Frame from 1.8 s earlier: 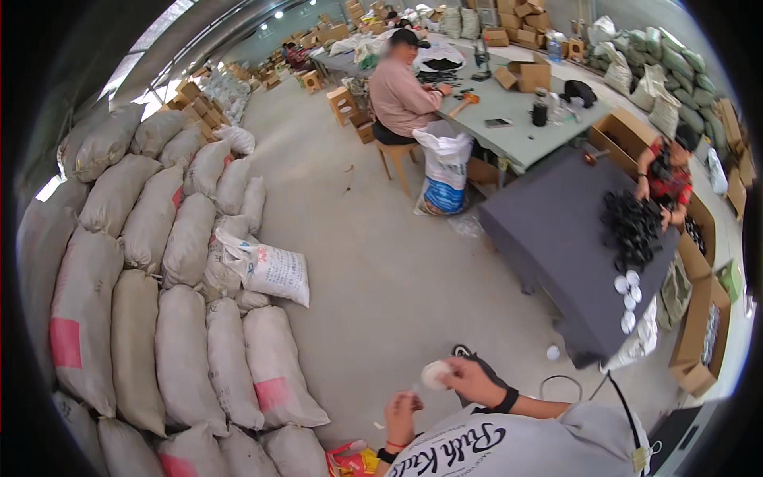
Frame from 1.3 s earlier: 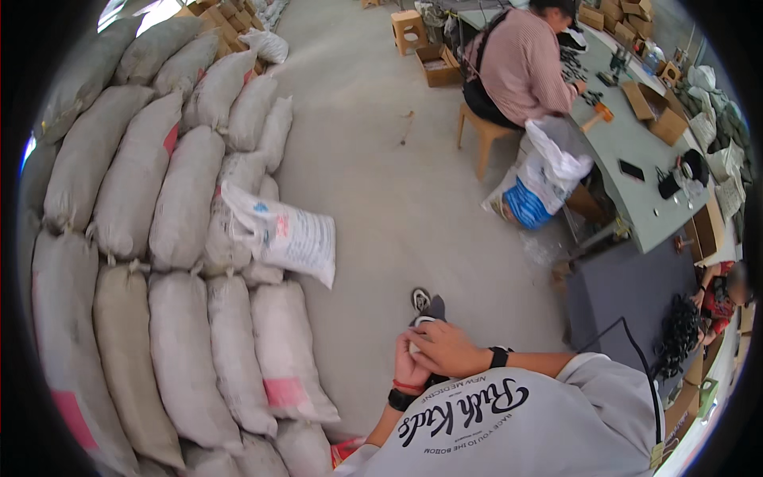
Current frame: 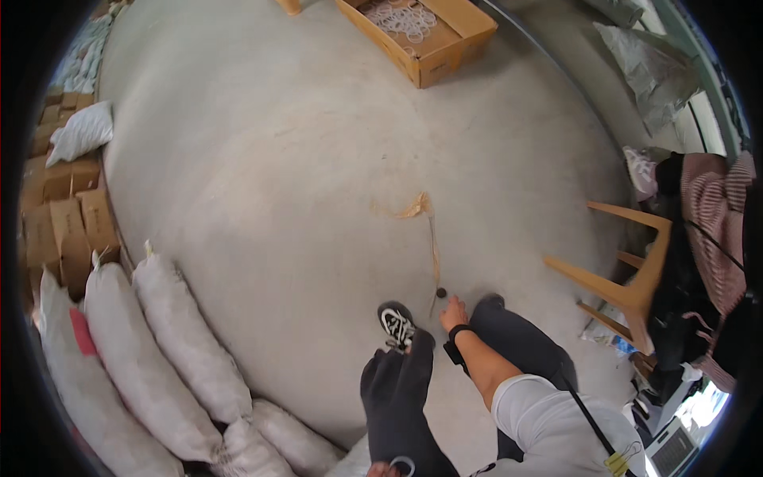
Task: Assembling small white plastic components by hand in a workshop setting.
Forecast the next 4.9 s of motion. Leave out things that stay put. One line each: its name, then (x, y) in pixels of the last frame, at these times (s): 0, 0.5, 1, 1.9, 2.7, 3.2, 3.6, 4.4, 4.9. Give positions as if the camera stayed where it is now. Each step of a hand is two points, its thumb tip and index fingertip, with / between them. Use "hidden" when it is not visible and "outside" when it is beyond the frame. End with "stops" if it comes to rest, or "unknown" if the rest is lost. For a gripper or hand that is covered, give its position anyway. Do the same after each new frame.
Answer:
translucent sealing ring: (402, 466) (395, 461) (380, 450) hidden hidden hidden hidden hidden hidden
small black round part: (441, 292) (447, 290) (593, 244) hidden hidden hidden hidden hidden hidden
left hand: (378, 464)/(387, 473) (341, 443)/(349, 451) (352, 440)/(368, 451) unknown
right hand: (442, 310)/(451, 299) (442, 293)/(450, 289) (583, 231)/(578, 245) unknown

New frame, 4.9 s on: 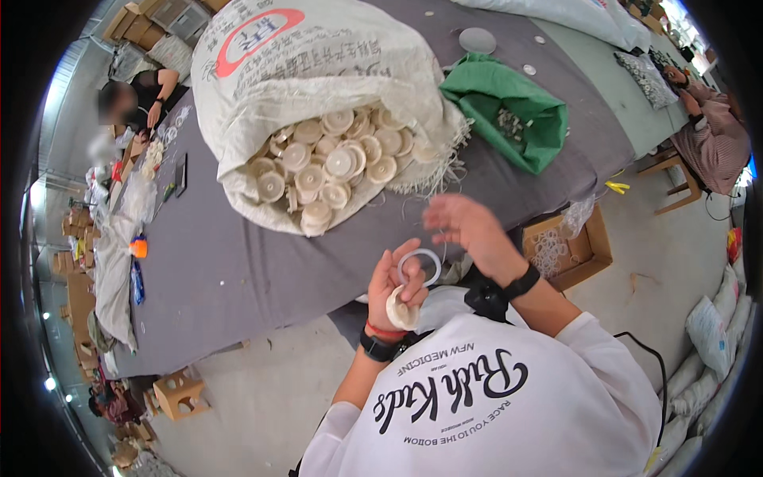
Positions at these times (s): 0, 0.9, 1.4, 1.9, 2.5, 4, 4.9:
round white plastic lid: (402, 310) (405, 292) hidden hidden hidden hidden hidden
translucent sealing ring: (418, 267) (502, 261) hidden hidden hidden hidden hidden
round white plastic lid: (381, 169) (381, 169) (381, 169) (379, 171) (408, 255) (385, 276) (353, 245)
left hand: (385, 255)/(415, 242) (401, 283)/(408, 276) (402, 302)/(401, 291) (411, 293)/(407, 283) (406, 269)/(401, 250) (385, 277)/(389, 268) (348, 251)/(358, 245)
right hand: (452, 206)/(435, 202) (513, 257)/(508, 253) (535, 242)/(538, 232) (385, 180)/(386, 165) (418, 236)/(413, 253) (394, 268)/(390, 276) (427, 183)/(416, 179)

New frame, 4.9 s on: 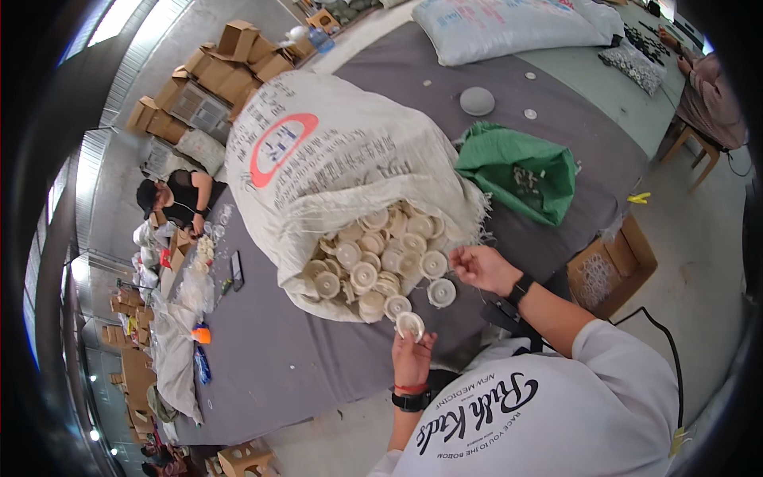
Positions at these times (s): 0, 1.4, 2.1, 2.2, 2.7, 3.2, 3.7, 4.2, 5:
round white plastic lid: (409, 326) (409, 336) (457, 364) (457, 365) hidden hidden hidden hidden hidden
round white plastic lid: (441, 292) (441, 292) (441, 292) (441, 292) (441, 292) (441, 292) (449, 337) (442, 347) (453, 346)
left hand: (405, 331)/(413, 324) (403, 336)/(409, 330) (450, 365)/(456, 359) (452, 363)/(459, 357) (445, 344)/(452, 339) (466, 360)/(469, 354) (455, 341)/(452, 330) (442, 348)/(443, 339) (452, 349)/(453, 343)
right hand: (464, 258)/(454, 257) (625, 186)/(617, 166) (445, 319)/(444, 314) (445, 316)/(447, 313) (536, 236)/(529, 236) (457, 273)/(456, 273) (456, 332)/(462, 323) (452, 341)/(444, 349) (457, 336)/(455, 347)

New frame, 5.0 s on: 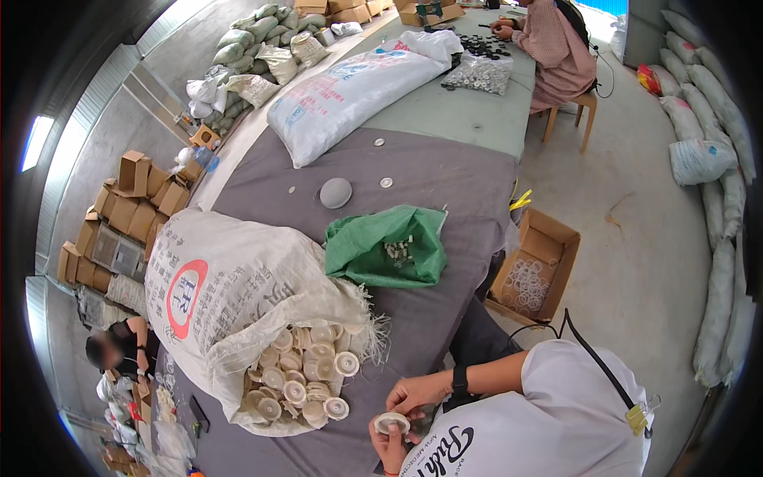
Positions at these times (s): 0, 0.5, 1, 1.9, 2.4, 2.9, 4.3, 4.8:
round white plastic lid: (391, 423) (387, 430) (386, 425) (348, 424) (353, 415) (364, 409) (364, 429) (379, 427)
left hand: (394, 425)/(394, 420) (390, 430)/(388, 423) (391, 427)/(389, 420) (353, 427)/(357, 409) (351, 418)/(368, 407) (375, 408)/(372, 398) (376, 423)/(386, 415) (391, 424)/(390, 411)
right hand: (391, 414)/(396, 422) (390, 421)/(395, 428) (390, 419)/(394, 421) (390, 409)/(391, 410) (379, 396)/(383, 405) (381, 389)/(376, 401) (381, 414)/(386, 419) (405, 396)/(408, 395)

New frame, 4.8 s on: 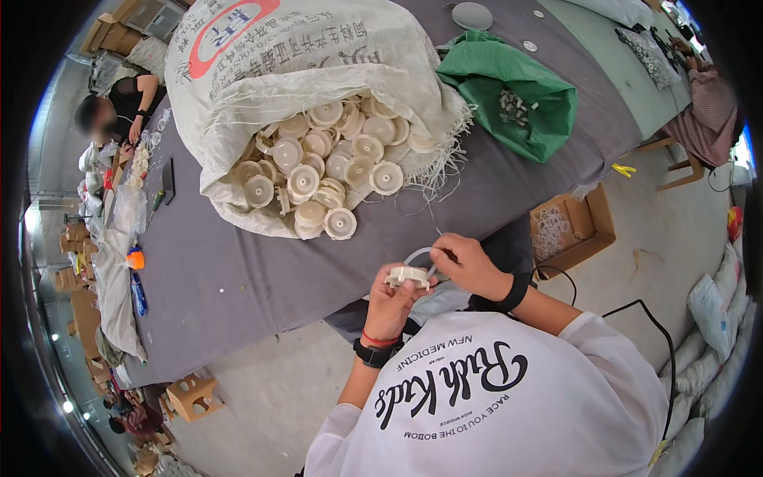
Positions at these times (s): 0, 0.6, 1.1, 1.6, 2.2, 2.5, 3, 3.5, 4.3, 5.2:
round white plastic lid: (340, 223) (340, 223) (364, 234) (391, 246) (385, 257) (389, 250) (403, 255) (402, 252) (404, 261) (398, 268)
translucent sealing ring: (421, 262) (577, 225) hidden hidden hidden hidden hidden hidden hidden hidden
translucent sealing ring: hidden hidden hidden hidden hidden (387, 263) (523, 214) hidden hidden hidden
left hand: (406, 279)/(409, 262) (408, 287)/(406, 281) (355, 231)/(342, 220) (385, 261)/(388, 248) (391, 262)/(384, 256) (390, 266)/(394, 253) (388, 262)/(410, 248) (400, 260)/(407, 251) (413, 271)/(415, 260) (407, 270)/(413, 268)
right hand: (435, 255)/(435, 256) (584, 231)/(590, 225) (443, 247)/(437, 230) (405, 246)/(399, 226) (404, 258)/(405, 250) (405, 260)/(404, 257) (535, 215)/(528, 219) (474, 236)/(468, 233) (424, 243)/(414, 255) (416, 266)/(409, 271)

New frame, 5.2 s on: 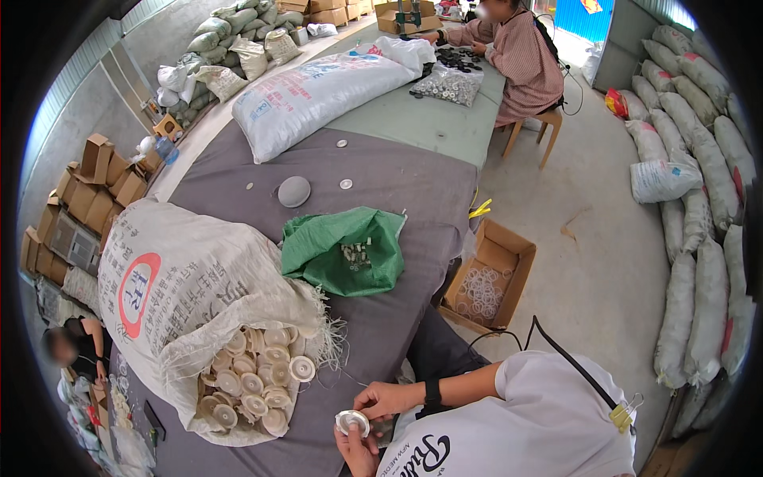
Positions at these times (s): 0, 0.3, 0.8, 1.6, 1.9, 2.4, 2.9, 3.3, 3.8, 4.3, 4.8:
round white plastic lid: (352, 423) (350, 426) (325, 433) (328, 423) (333, 420) (339, 408) (333, 419) (341, 406) (337, 413) (356, 392) (462, 294)
left hand: (354, 424)/(359, 418) (353, 425)/(359, 422) (325, 438)/(334, 434) (328, 425)/(326, 418) (344, 421)/(324, 418) (342, 414)/(336, 411) (330, 421)/(335, 416) (338, 409)/(340, 401) (336, 415)/(336, 409) (358, 396)/(358, 388) (310, 382)/(298, 367)
right hand: (358, 417)/(359, 422) (357, 419)/(358, 422) (361, 422)/(368, 425) (347, 408)/(352, 420) (341, 404)/(345, 417) (353, 394)/(353, 405) (373, 253)/(351, 264) (354, 398)/(348, 392) (356, 254)/(338, 261) (368, 374)/(358, 364) (474, 278)/(473, 259)

